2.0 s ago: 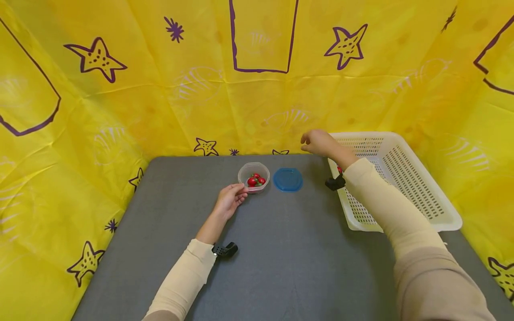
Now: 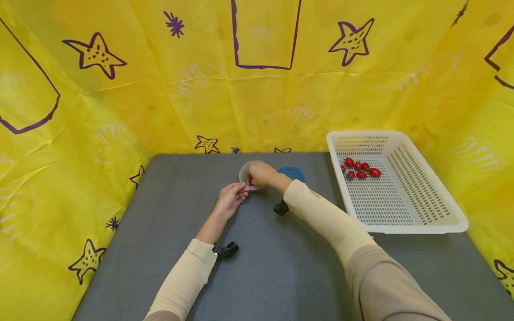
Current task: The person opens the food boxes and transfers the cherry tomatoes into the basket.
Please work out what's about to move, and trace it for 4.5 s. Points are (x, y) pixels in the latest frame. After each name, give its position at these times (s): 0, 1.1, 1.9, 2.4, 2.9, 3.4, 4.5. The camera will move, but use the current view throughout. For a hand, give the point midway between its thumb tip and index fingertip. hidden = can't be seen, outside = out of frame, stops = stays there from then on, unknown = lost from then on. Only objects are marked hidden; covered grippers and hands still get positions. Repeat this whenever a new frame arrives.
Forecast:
large red cherry tomato: hidden (251, 179) (255, 171) (269, 160) (288, 150) (309, 142) (368, 151)
right hand: (248, 181) (247, 182) (251, 172) (265, 161) (284, 151) (307, 143) (367, 150)

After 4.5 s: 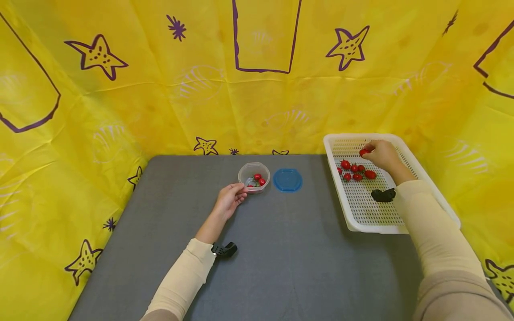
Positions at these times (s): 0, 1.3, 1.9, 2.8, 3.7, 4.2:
large red cherry tomato: (364, 152) hidden (385, 177) stops

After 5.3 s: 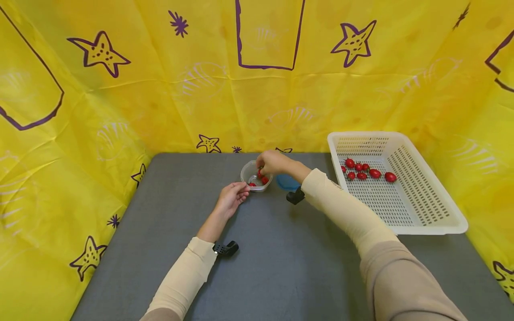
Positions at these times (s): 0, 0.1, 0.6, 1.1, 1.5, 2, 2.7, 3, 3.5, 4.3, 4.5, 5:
red cherry tomato: (261, 170) (264, 167) (282, 160) (306, 154) (319, 150) (335, 151) (365, 163) (373, 170) (380, 182) (375, 182) stops
right hand: (256, 172) (259, 170) (278, 160) (302, 152) (316, 149) (333, 149) (362, 161) (371, 169) (380, 181) (376, 168) (367, 161) (343, 151)

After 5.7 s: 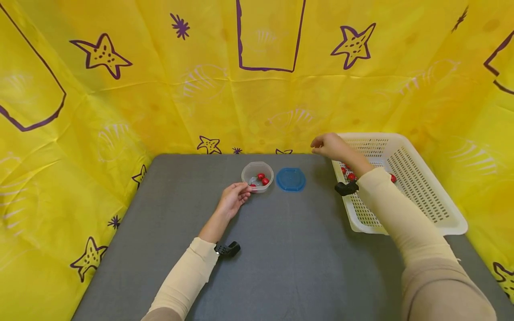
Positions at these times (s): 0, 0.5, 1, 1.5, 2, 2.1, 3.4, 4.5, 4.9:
red cherry tomato: (252, 186) (252, 186) (252, 186) (252, 186) (252, 186) (252, 186) (251, 182) (270, 168) (283, 160)
right hand: (310, 149) (285, 155) (269, 163) (256, 170) (249, 180) (248, 183) (247, 185) (266, 170) (278, 162)

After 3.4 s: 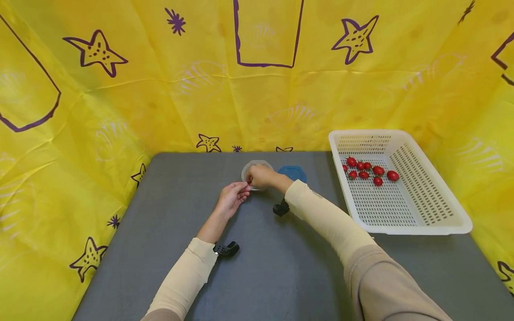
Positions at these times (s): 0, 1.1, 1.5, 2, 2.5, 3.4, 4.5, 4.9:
red cherry tomato: (251, 181) (270, 167) (283, 159) (297, 151) (316, 149) (349, 161) (347, 178) hidden
right hand: (247, 184) (265, 168) (278, 160) (293, 153) (312, 150) (348, 161) (346, 182) (343, 175)

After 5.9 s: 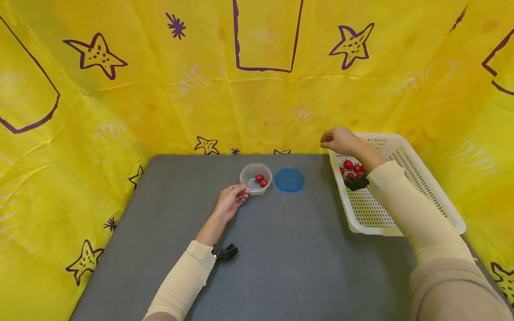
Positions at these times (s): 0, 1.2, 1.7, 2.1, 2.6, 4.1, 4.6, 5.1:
red cherry tomato: (259, 177) (259, 177) (259, 177) hidden hidden (254, 177) (257, 168) (264, 160)
right hand: (320, 144) (265, 153) (255, 163) (251, 172) (251, 180) (251, 178) (251, 171) (258, 162)

